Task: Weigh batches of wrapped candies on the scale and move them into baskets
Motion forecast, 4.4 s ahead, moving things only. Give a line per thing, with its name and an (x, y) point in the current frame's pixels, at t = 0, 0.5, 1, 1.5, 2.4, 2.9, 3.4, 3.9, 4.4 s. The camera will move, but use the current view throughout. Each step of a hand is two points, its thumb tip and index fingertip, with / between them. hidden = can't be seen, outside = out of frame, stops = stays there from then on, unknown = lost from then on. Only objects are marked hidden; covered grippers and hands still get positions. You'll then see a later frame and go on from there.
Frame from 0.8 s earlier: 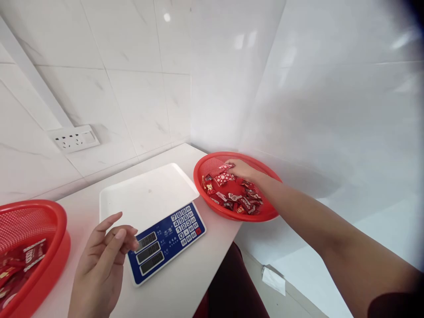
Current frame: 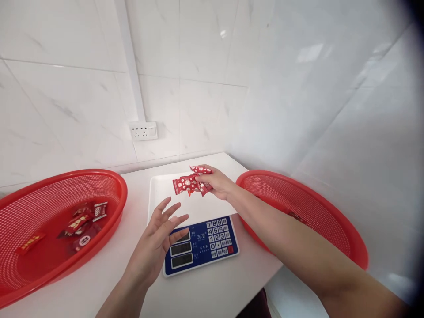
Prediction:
red polka-dot candy: (186, 185) (182, 200) stops
red candy with gold label: hidden (196, 178) (191, 195) stops
handful of red wrapped candies: (203, 177) (207, 175) (210, 178) (199, 206) (208, 226) (235, 231) (297, 205) hidden hidden
left hand: (175, 213)/(171, 198) (166, 213)/(165, 199) (150, 213)/(149, 200) (175, 222)/(176, 207) (180, 232)/(180, 221) (194, 241)/(190, 222) (181, 229)/(177, 213) (182, 231)/(178, 216) (181, 229)/(179, 216)
right hand: (196, 179)/(195, 170) (198, 174)/(199, 172) (203, 180)/(206, 176) (191, 196)/(189, 201) (197, 217)/(195, 219) (222, 226)/(223, 214) (291, 210)/(287, 190) (286, 242)/(268, 224) (288, 201)/(284, 196)

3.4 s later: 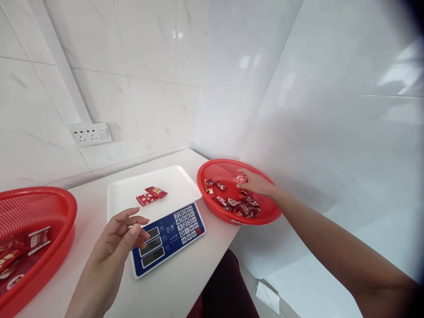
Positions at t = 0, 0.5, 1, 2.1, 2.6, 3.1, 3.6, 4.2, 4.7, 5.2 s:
red candy with round white label: hidden hidden hidden hidden hidden hidden (151, 226) (165, 225) (129, 212) (129, 214)
dark red candy with white label: hidden hidden hidden hidden (242, 184) (213, 177) (153, 204) (171, 199) (188, 196) (176, 200)
left hand: (138, 222)/(137, 210) (141, 224)/(139, 214) (141, 223)/(141, 214) (140, 219)/(143, 213) (140, 221)/(146, 214) (142, 223)/(145, 212) (151, 224)/(152, 211) (162, 229)/(163, 217) (130, 213)/(123, 204) (135, 212)/(134, 210)
right hand: (238, 186)/(235, 172) (240, 213)/(227, 203) (237, 180)/(234, 177) unknown

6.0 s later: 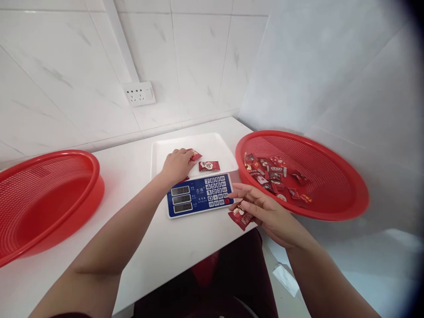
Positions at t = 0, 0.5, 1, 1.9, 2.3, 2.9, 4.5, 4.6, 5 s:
dark red candy packet: (241, 216) (310, 187) hidden hidden hidden hidden hidden hidden hidden
long yellow snack packet: hidden hidden hidden hidden hidden (251, 142) (193, 163) stops
right hand: (240, 200)/(232, 185) (310, 188)/(304, 168) (276, 200)/(261, 177) (262, 177)/(255, 166) (249, 171)/(243, 156) (251, 152)/(250, 146) (266, 175)/(263, 177) (269, 170)/(266, 172) (270, 149)/(269, 149)

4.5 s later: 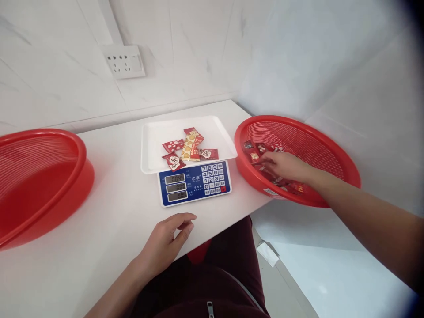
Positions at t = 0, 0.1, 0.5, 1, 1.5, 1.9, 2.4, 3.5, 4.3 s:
red plastic basket: (38, 184) (38, 184) (38, 184) (38, 184) (38, 184) (38, 184) (12, 187) (41, 178) (41, 178)
small red and white candy: hidden hidden (261, 140) (207, 144) stops
left hand: (190, 225)/(195, 219) (190, 224)/(195, 218) (192, 221)/(196, 215) (185, 221)/(190, 216) (177, 232)/(182, 226) (106, 193)/(101, 182) (112, 177)/(95, 165) (131, 139)/(124, 128) (149, 138)/(157, 117)
right hand: (265, 163)/(261, 165) (268, 158)/(264, 159) (275, 134)/(274, 135) (226, 159)/(216, 152) (210, 220)/(205, 216) (208, 215)/(203, 212) (209, 214)/(204, 212) (209, 215)/(203, 213) (210, 217)/(204, 216)

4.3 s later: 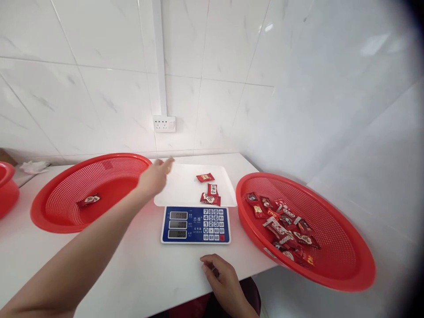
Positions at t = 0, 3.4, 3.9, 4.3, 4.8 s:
handful of assorted candies: hidden (288, 222) (283, 219) (280, 217) (284, 209)
right hand: (206, 265)/(199, 262) (293, 233)/(279, 222) unknown

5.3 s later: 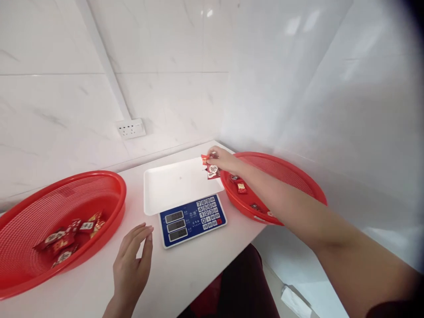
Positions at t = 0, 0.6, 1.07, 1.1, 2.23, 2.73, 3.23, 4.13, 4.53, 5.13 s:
handful of assorted candies: (211, 166) (179, 180) (172, 182) (171, 182) (180, 186) stops
few red and gold candies: hidden hidden hidden hidden (242, 186) (243, 186) (243, 188) (198, 186) stops
left hand: (149, 236)/(152, 229) (142, 241)/(147, 234) (139, 244)/(144, 235) (139, 245)/(144, 235) (161, 248)/(163, 241) unknown
right hand: (206, 161)/(208, 157) (188, 167)/(183, 162) (177, 173)/(174, 165) (174, 176)/(171, 167) (272, 213)/(259, 196) (248, 195)/(244, 189) (246, 190)/(241, 189) (193, 179)/(188, 167) (216, 237)/(214, 234) (206, 246)/(203, 244)

